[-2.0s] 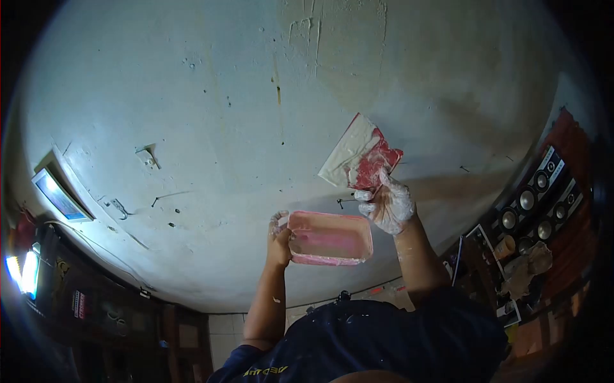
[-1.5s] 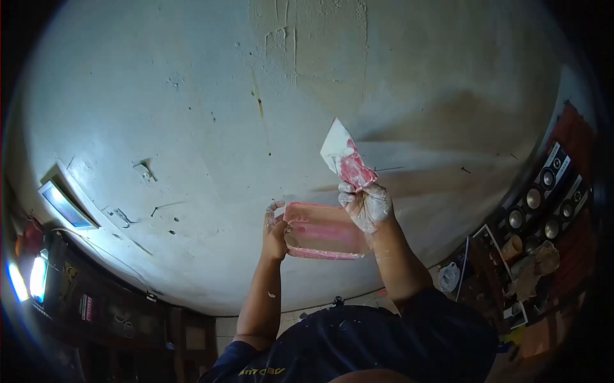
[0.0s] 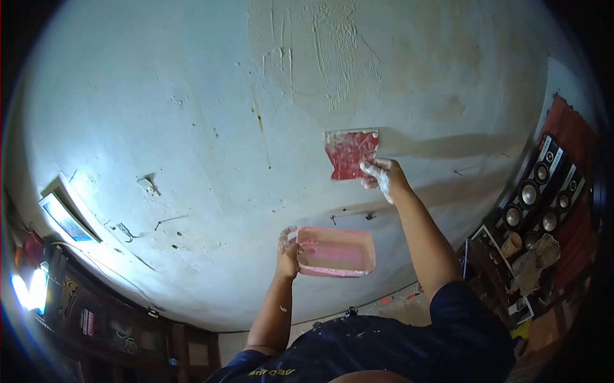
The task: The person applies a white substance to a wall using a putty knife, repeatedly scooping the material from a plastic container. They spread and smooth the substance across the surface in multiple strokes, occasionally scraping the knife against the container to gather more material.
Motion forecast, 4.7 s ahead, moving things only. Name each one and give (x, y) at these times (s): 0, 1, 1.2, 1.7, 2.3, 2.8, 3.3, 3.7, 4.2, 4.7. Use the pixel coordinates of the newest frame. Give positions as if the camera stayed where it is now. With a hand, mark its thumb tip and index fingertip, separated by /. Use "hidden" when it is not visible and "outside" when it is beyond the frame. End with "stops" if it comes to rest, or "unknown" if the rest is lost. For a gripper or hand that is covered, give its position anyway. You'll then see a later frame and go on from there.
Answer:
red putty knife: (351, 153) (337, 11) (345, 102) (361, 30) (371, 102) (358, 184) (332, 32) (326, 160) (318, 169) outside
pink plastic container: (335, 252) (320, 258) (319, 261) (318, 260) (319, 261) (321, 260) (322, 258) (314, 260) (311, 265) (311, 267)
left hand: (296, 244)/(294, 227) (285, 255)/(279, 235) (283, 254)/(278, 238) (284, 253)/(281, 237) (284, 253)/(282, 239) (286, 254)/(283, 239) (286, 255)/(283, 238) (278, 254)/(277, 239) (277, 261)/(273, 243) (273, 262)/(271, 246)
right hand: (362, 162)/(361, 165) (357, 20)/(356, 29) (356, 109)/(360, 112) (381, 38)/(379, 39) (394, 110)/(389, 113) (371, 187)/(370, 191) (352, 39)/(351, 43) (347, 165)/(347, 169) (330, 171)/(334, 174) (352, 3)/(352, 8)

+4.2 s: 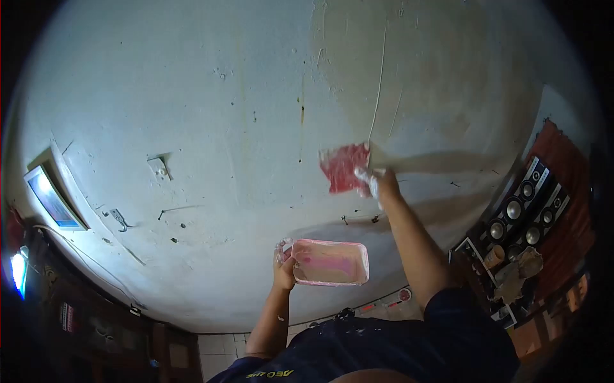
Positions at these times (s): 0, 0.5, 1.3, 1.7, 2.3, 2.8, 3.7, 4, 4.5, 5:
red putty knife: (345, 167) (389, 12) (371, 6) (358, 202) (390, 150) (384, 236) (390, 244) (357, 239) (337, 260) (350, 256)
pink plastic container: (329, 262) (329, 264) (340, 259) (332, 260) (337, 262) (333, 235) (313, 251) (317, 256) (308, 265) (316, 260)
left hand: (295, 258)/(288, 240) (291, 259)/(287, 243) (306, 255)/(302, 234) (295, 255)/(290, 237) (298, 252)/(294, 236) (300, 241)/(301, 223) (288, 268)/(275, 250) (296, 269)/(288, 250) (294, 274)/(282, 254) (300, 268)/(292, 249)
right hand: (358, 169)/(359, 173) (405, 21)/(402, 26) (391, 11)/(386, 15) (376, 199)/(375, 205) (402, 152)/(402, 156) (394, 236)/(388, 244) (410, 239)/(409, 239) (380, 246)/(372, 233) (351, 260)/(350, 254) (366, 244)/(360, 245)

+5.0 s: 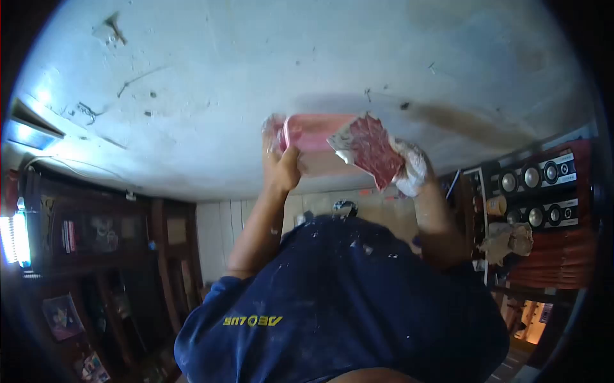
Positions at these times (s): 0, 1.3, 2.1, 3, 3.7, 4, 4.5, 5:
red putty knife: (366, 148) (543, 30) hidden hidden hidden outside outside hidden
pink plastic container: (319, 142) (401, 95) (402, 99) (405, 107) (393, 119) (392, 129) (397, 128) (394, 143)
left hand: (294, 149)/(288, 122) (327, 70)/(343, 54) (334, 80)/(340, 59) (346, 85)/(351, 71) (340, 109)/(337, 82) (338, 121)/(344, 95) (342, 117)/(350, 93) (342, 132)/(352, 106)
right hand: (394, 138)/(383, 137) (564, 90)/(541, 35) unknown

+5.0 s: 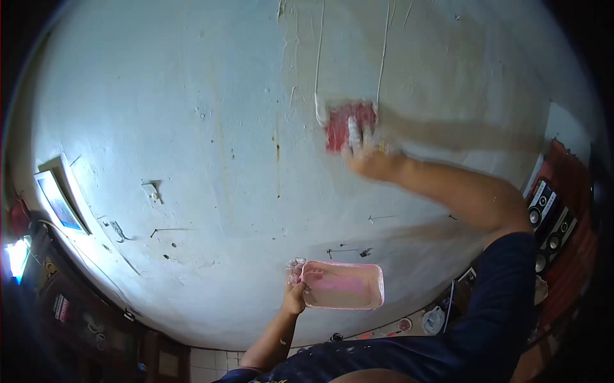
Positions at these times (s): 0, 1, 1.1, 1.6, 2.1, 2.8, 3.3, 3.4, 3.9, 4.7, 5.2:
red putty knife: (348, 124) (326, 209) (336, 223) (319, 294) (366, 260) (333, 293) (353, 217) (370, 180) (352, 53) (338, 144) (349, 145)
pink plastic container: (342, 285) (312, 264) (306, 262) (301, 266) (301, 281) (302, 287) (314, 275) (319, 269) (325, 270) (317, 281) (317, 283)
left hand: (305, 284)/(311, 267) (277, 272)/(278, 259) (272, 268)/(276, 254) (268, 270)/(273, 256) (272, 290)/(261, 262) (295, 288)/(282, 271) (274, 272)/(276, 258) (275, 266)/(278, 252) (284, 267)/(279, 248) (279, 278)/(274, 260) (280, 282)/(275, 263)
right hand: (361, 147)/(359, 140) (353, 227)/(358, 224) (353, 234)/(357, 233) (346, 302)/(342, 298) (382, 262)/(381, 253) (338, 278)/(337, 271) (374, 215)/(365, 210) (394, 182)/(384, 177) (367, 92)/(364, 81) (352, 174)/(350, 164) (362, 172)/(361, 164)

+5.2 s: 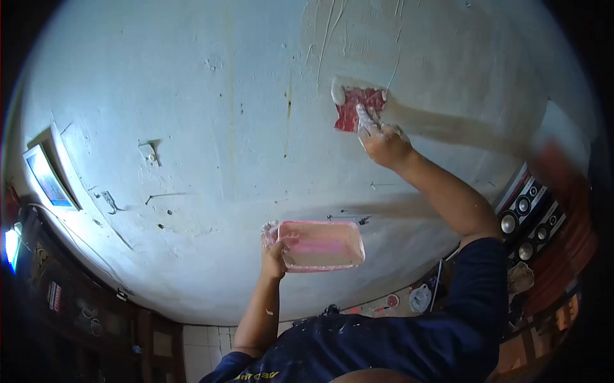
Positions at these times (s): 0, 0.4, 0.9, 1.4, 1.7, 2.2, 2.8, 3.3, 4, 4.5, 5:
red putty knife: (358, 105) (379, 95) (398, 54) (364, 68) (348, 135) (351, 132) (309, 231) (315, 242) (327, 235) (324, 248) (332, 235)
pink plastic container: (320, 245) (319, 245) (316, 247) (319, 248) (317, 250) (313, 243) (300, 246) (305, 249) (312, 251) (314, 251) (321, 248)
left hand: (284, 244)/(277, 225) (284, 242)/(276, 223) (281, 246)/(273, 225) (282, 247)/(275, 225) (282, 248)/(275, 227) (274, 240)/(270, 223) (268, 249)/(263, 220) (273, 251)/(273, 226) (279, 254)/(269, 226) (281, 252)/(271, 225) (287, 249)/(278, 223)
right hand: (370, 132)/(368, 124) (406, 91)/(407, 89) (414, 42)/(419, 36) (374, 101)/(375, 94) (375, 159)/(376, 150) (377, 135)/(386, 134) (330, 243)/(327, 232) (337, 249)/(332, 243) (347, 245)/(343, 236) (347, 253)/(342, 240) (348, 227)/(345, 225)

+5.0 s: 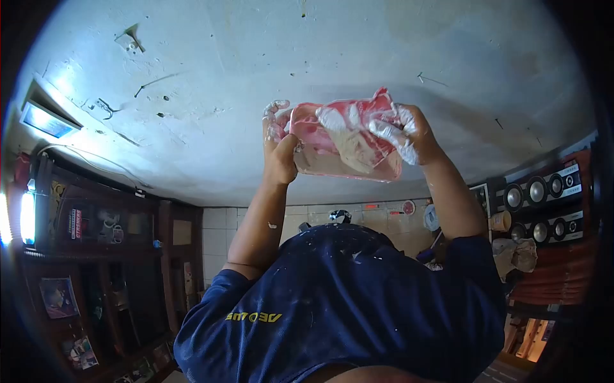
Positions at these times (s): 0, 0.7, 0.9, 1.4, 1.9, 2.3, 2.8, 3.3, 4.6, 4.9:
red putty knife: (358, 128) (383, 121) (387, 112) (398, 89) (376, 109) (386, 84) outside hidden hidden outside
pink plastic container: (341, 143) (366, 127) (367, 124) (367, 115) (361, 117) (353, 113) (356, 72) (359, 68) (326, 116) (325, 123)
left hand: (294, 138)/(287, 102) (322, 123)/(315, 87) (326, 121)/(317, 86) (326, 116)/(317, 80) (318, 114)/(316, 85) (308, 111)/(313, 96) (291, 69)/(294, 53) (275, 55)/(294, 41) (265, 112)/(268, 87) (269, 120)/(280, 102)
right hand: (382, 122)/(379, 118) (400, 125)/(397, 122) (402, 106)/(396, 105) (415, 89)/(408, 86) (394, 109)/(388, 111) (411, 86)/(400, 82) (510, 14)/outside unknown

